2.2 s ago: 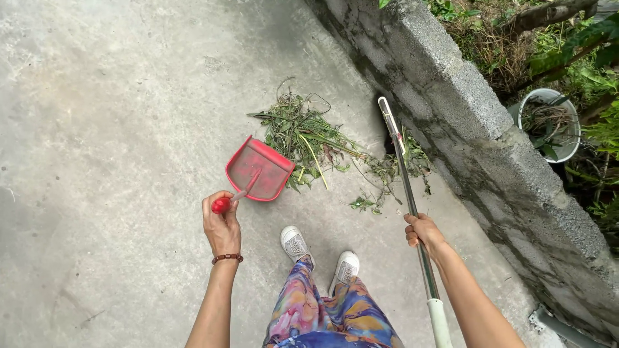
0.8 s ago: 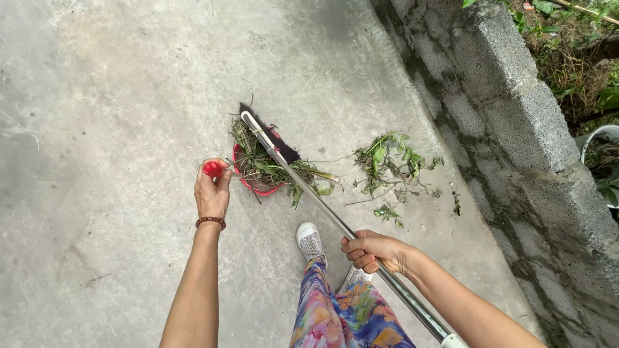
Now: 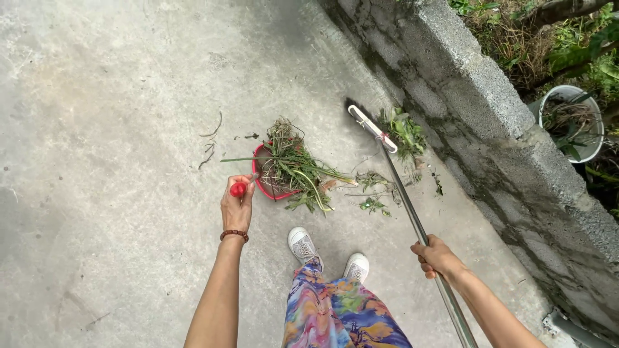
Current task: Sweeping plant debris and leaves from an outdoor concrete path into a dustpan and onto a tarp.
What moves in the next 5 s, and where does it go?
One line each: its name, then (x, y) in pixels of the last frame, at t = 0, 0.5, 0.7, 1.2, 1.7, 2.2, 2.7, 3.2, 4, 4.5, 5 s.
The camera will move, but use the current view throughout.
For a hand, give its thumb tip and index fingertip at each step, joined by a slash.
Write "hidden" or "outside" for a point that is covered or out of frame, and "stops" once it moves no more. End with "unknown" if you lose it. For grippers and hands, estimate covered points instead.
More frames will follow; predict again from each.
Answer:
red long-handled dustpan: (274, 176) (278, 174) (281, 174) (288, 167) (336, 135) (442, 217) (531, 347) outside outside outside outside
black-bristled broom with metal handle: (401, 190) (340, 193) (340, 194) (316, 207) (350, 194) (439, 268) outside outside outside outside outside
bunch of green weeds and stalks: (294, 167) (298, 164) (302, 163) (305, 166) (359, 144) (483, 248) outside outside outside outside outside
left hand: (253, 183)/(247, 183) (272, 181)/(264, 182) (270, 180)/(263, 188) (252, 179)/(251, 187) (280, 171)/(276, 178) (405, 215)/(398, 219) (512, 320)/(505, 316) outside outside outside outside
right hand: (414, 244)/(420, 249) (362, 237)/(362, 241) (361, 244)/(364, 227) (346, 276)/(346, 246) (373, 290)/(374, 253) outside/(442, 328) outside outside outside outside outside

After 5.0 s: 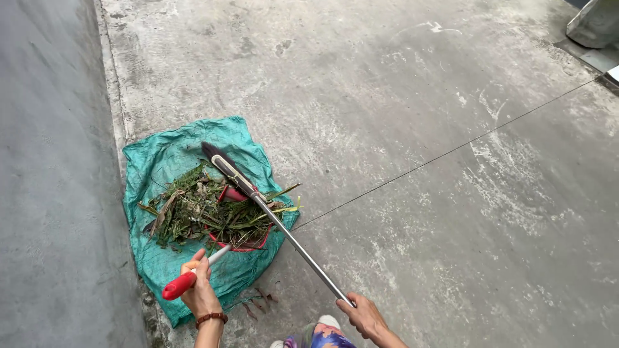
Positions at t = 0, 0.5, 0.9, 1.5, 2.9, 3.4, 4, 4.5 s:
red long-handled dustpan: (240, 222) (227, 217) (214, 212) (176, 247) (154, 215) (166, 259) (178, 284) (305, 275)
black-bristled broom with metal handle: (286, 234) (270, 232) (266, 228) (239, 258) (253, 234) (251, 250) (286, 250) (361, 292)
bunch of green weeds and stalks: (242, 218) (233, 216) (220, 211) (206, 221) (219, 228) stops
left hand: (203, 259)/(206, 266) (193, 236)/(195, 243) (188, 219)/(186, 225) (171, 230)/(166, 228) (137, 239)/(133, 240) (140, 234)/(132, 231) (188, 221)/(179, 212) (326, 226)/(320, 206)
right hand: (339, 302)/(345, 310) (313, 304)/(319, 314) (304, 294)/(309, 307) (310, 311)/(312, 327) (289, 291)/(295, 303) (283, 299)/(290, 310) (309, 301)/(313, 311) outside

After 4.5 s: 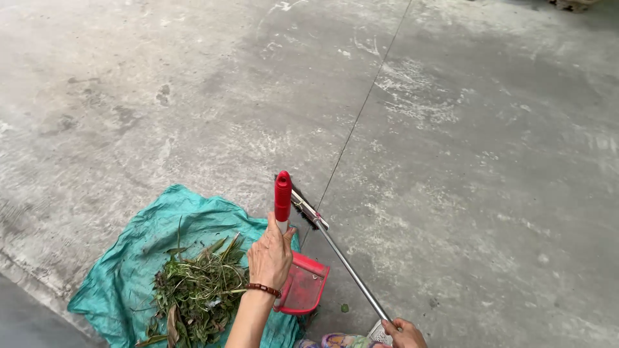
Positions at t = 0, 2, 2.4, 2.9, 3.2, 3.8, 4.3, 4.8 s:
red long-handled dustpan: (301, 284) outside outside outside outside outside outside outside
black-bristled broom with metal handle: (346, 264) outside outside outside outside outside outside outside
left hand: (290, 230)/(274, 217) outside outside outside outside outside outside outside
right hand: (383, 320)/(388, 333) outside outside outside outside outside outside outside

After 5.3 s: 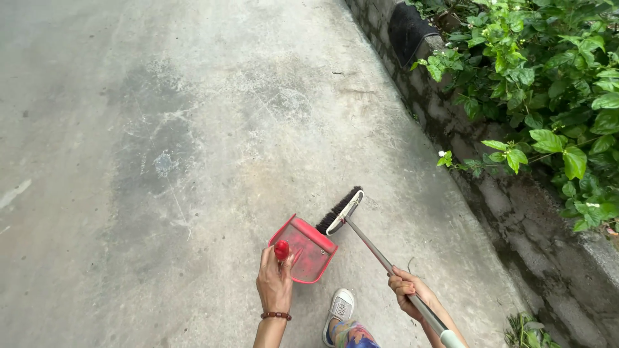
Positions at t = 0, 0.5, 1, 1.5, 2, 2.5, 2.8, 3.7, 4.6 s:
red long-handled dustpan: (303, 250) (300, 165) (292, 115) (288, 83) (296, 34) (307, 28) (311, 26) (339, 32) (343, 22)
black-bristled broom with metal handle: (369, 246) (362, 187) (347, 137) (338, 110) (331, 67) (334, 46) (345, 60) (362, 78) (366, 82)
left hand: (290, 254)/(285, 249) (290, 173)/(284, 173) (284, 115)/(278, 114) (276, 81)/(273, 78) (279, 40)/(277, 40) (287, 35)/(286, 32) (287, 38)/(287, 32) (303, 30)/(303, 24) (308, 20)/(308, 13)
right hand: (399, 268)/(402, 276) (384, 205)/(384, 212) (368, 152)/(363, 157) (356, 125)/(353, 129) (343, 81)/(342, 86) (343, 54)/(340, 59) (344, 67)/(344, 71) (362, 89)/(363, 100) (361, 99)/(361, 106)

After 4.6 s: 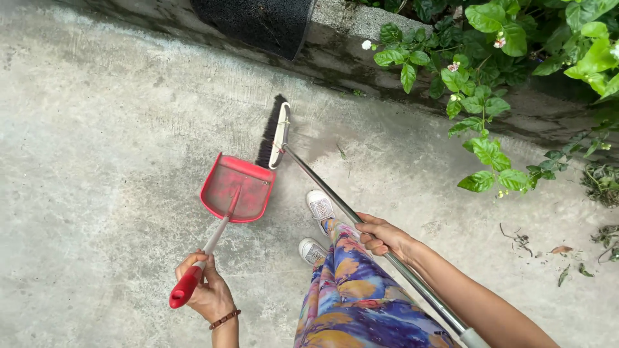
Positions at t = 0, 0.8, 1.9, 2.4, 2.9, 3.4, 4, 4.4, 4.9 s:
red long-handled dustpan: (237, 189) (248, 211) (329, 227) (344, 254) (397, 269) (417, 282) (467, 293) (497, 282) (465, 302)
black-bristled broom with metal handle: (321, 184) (375, 211) (380, 216) (421, 236) (397, 220) (484, 260) (458, 254) (511, 282) (466, 235)
left hand: (211, 256)/(204, 257) (223, 276)/(217, 275) (313, 279)/(311, 280) (327, 312)/(329, 312) (377, 334)/(380, 333) (398, 347)/outside outside (472, 341)/(477, 343) outside
right hand: (359, 227)/(353, 216) (406, 269)/(406, 248) (408, 257)/(402, 241) (442, 272)/(437, 261) (412, 249)/(409, 238) (507, 305)/(497, 289) (472, 274)/(475, 273) (544, 336)/(529, 318) (472, 254)/(477, 261)

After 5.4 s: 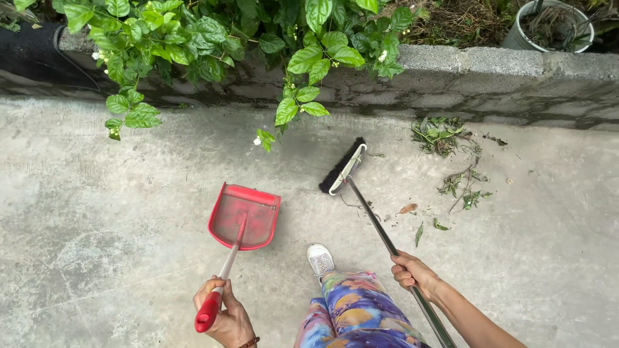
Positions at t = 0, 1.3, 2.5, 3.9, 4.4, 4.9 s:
red long-handled dustpan: (244, 217) (321, 308) outside outside outside outside
black-bristled broom with metal handle: (370, 214) (390, 259) (498, 248) outside outside outside
left hand: (226, 282)/(219, 281) outside outside outside outside outside
right hand: (393, 256)/(393, 255) (415, 280)/(416, 278) (553, 276)/(538, 263) outside/(507, 338) outside outside

